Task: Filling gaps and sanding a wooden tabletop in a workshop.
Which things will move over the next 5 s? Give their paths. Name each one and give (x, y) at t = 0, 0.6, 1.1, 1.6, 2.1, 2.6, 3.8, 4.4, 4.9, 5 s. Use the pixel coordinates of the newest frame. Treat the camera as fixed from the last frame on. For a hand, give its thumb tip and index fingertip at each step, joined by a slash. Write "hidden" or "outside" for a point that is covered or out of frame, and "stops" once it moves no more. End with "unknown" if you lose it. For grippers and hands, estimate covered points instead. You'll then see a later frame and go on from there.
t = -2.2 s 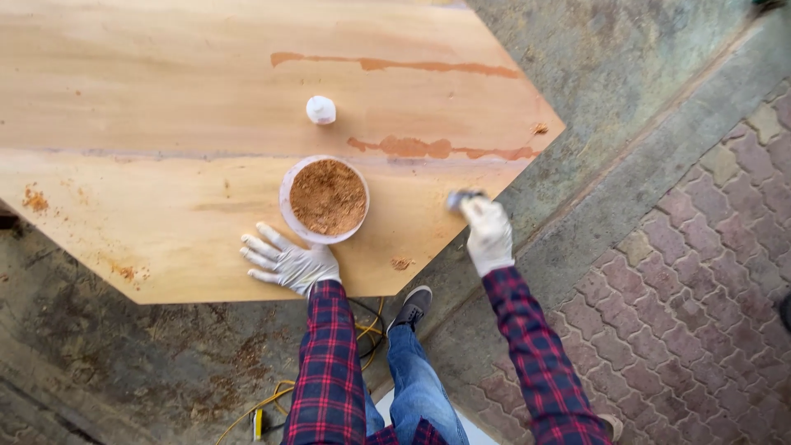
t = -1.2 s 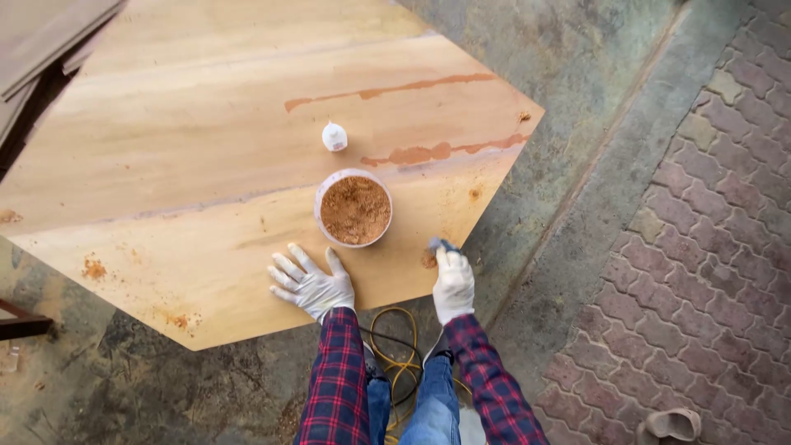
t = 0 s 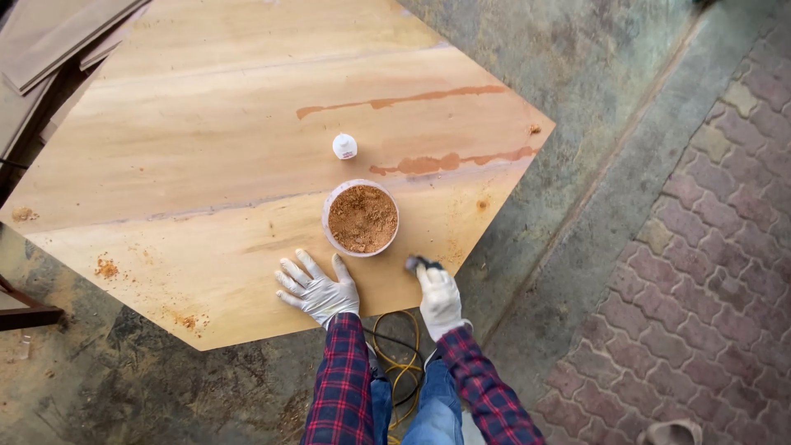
small folded blue-grey sandpaper: (421, 265) (429, 258) (439, 271) (478, 200) (487, 193) (464, 224) (484, 191) (453, 240) (480, 206) (461, 217)
right hand: (431, 281)/(424, 264) (438, 274)/(431, 258) (446, 281)/(441, 268) (479, 219)/(468, 201) (491, 209)/(486, 196) (471, 235)/(462, 226) (487, 197)/(473, 194) (465, 254)/(452, 242) (481, 218)/(474, 207) (469, 220)/(460, 212)

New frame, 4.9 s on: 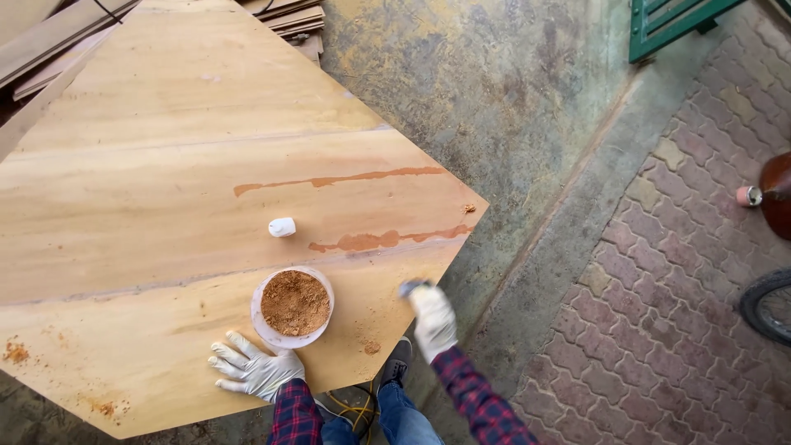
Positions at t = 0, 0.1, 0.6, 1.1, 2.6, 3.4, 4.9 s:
small folded blue-grey sandpaper: (414, 287) (395, 299) (468, 205) (463, 211) (465, 205) (451, 235) (442, 208)
right hand: (415, 299)/(408, 289) (403, 302)/(394, 294) (472, 219)/(465, 204) (468, 222)/(461, 210) (469, 215)/(459, 203) (462, 224)/(456, 213) (449, 217)/(449, 216)

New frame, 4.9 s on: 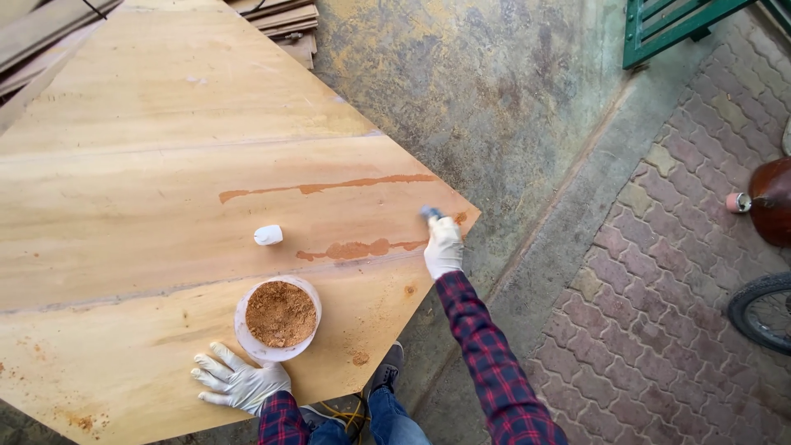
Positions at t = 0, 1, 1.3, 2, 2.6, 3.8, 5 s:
small folded blue-grey sandpaper: (431, 214) (470, 197) (452, 245) (441, 236) (393, 297) (144, 391) (149, 424)
left hand: (257, 345)/(213, 346) (257, 343)/(213, 343) (258, 344)/(215, 345) (262, 341)/(211, 342) (257, 343)/(212, 345) outside outside
right hand: (439, 224)/(438, 222) (475, 211)/(470, 199) (467, 259)/(454, 246) (449, 250)/(442, 236) (401, 309)/(394, 298) (153, 408)/(142, 395) outside/(131, 429)

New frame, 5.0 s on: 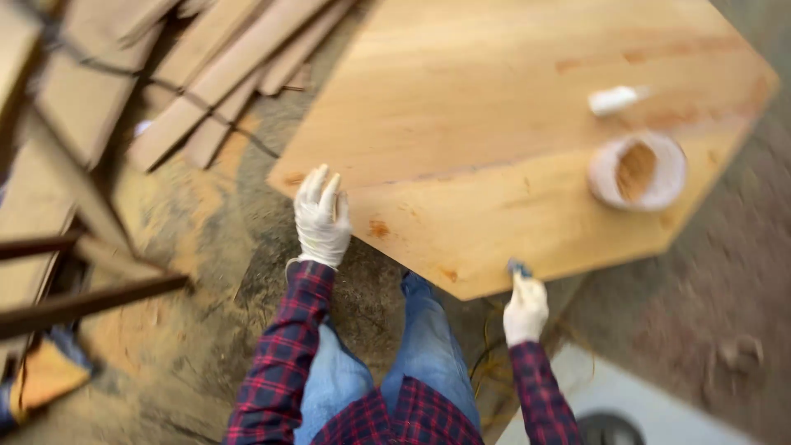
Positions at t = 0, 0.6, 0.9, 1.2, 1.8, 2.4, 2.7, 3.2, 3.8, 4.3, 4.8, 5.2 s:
small folded blue-grey sandpaper: (519, 269) (446, 268) (476, 272) (485, 277) (391, 213) (410, 231) (387, 243) (370, 211) (463, 271) (462, 272) (372, 218) (382, 236)
left hand: (343, 193)/(335, 177) (360, 177)/(359, 152) (358, 174)/(359, 152) (356, 175)/(357, 152) (350, 173)/(350, 149) stops
right hand: (508, 287)/(503, 275) (440, 279)/(438, 273) (465, 284)/(471, 273) (462, 284)/(462, 278) (392, 231)/(390, 231) (410, 246)/(407, 237) (391, 261)/(386, 243) (370, 232)/(368, 212) (450, 275)/(447, 262) (447, 280)/(446, 277) (380, 233)/(375, 220) (383, 247)/(381, 236)

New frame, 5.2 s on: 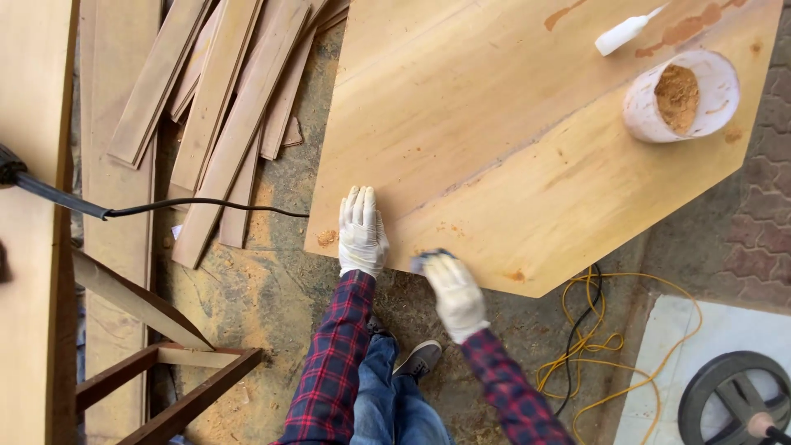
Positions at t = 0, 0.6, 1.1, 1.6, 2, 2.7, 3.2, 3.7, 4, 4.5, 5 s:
small folded blue-grey sandpaper: (429, 261) (426, 243) (299, 231) (321, 234) (339, 244) (327, 251) (303, 214) (411, 123) (360, 184) (407, 227) (552, 258)
left hand: (376, 213)/(369, 189) (328, 327)/(325, 310) (288, 361)/(284, 349) (351, 311)/(343, 297) (405, 252)/(375, 242) (399, 247)/(374, 242) (399, 249)/(382, 241) (394, 249)/(380, 241) (391, 256)/(382, 248) (324, 276)/(306, 266) (350, 245)/(333, 228)
right hand: (434, 272)/(427, 261) (434, 264)/(425, 251) (316, 246)/(303, 235) (332, 243)/(318, 234) (349, 251)/(334, 243) (338, 253)/(324, 254) (321, 223)/(305, 226) (423, 134)/(411, 129) (382, 200)/(360, 187) (416, 248)/(404, 241) (554, 274)/(550, 261)

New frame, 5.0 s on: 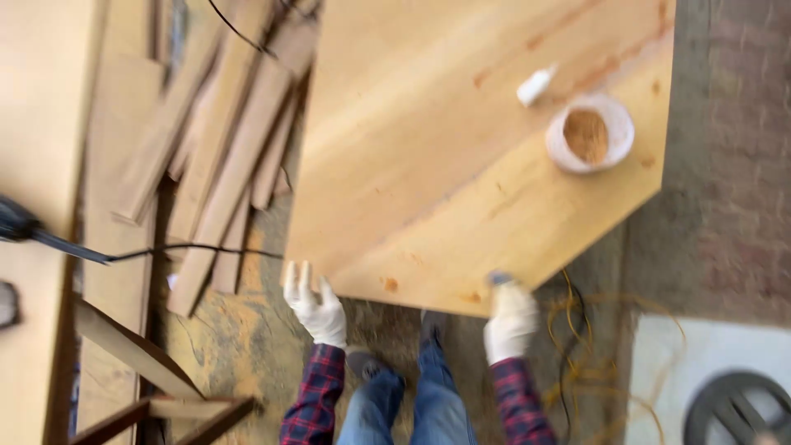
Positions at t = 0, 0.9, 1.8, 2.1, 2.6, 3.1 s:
small folded blue-grey sandpaper: (499, 279) (469, 299) (433, 275) (425, 298) (514, 289) (636, 156)
left hand: (321, 278)/(304, 264) (327, 278)/(317, 261) (321, 308)/(312, 295) (353, 294)/(346, 276) (573, 152)/(520, 143) (514, 171)/(499, 163)
right hand: (502, 294)/(498, 283) (478, 315)/(466, 299) (431, 302)/(435, 270) (431, 322)/(426, 291) (532, 302)/(512, 282) (624, 178)/(641, 153)

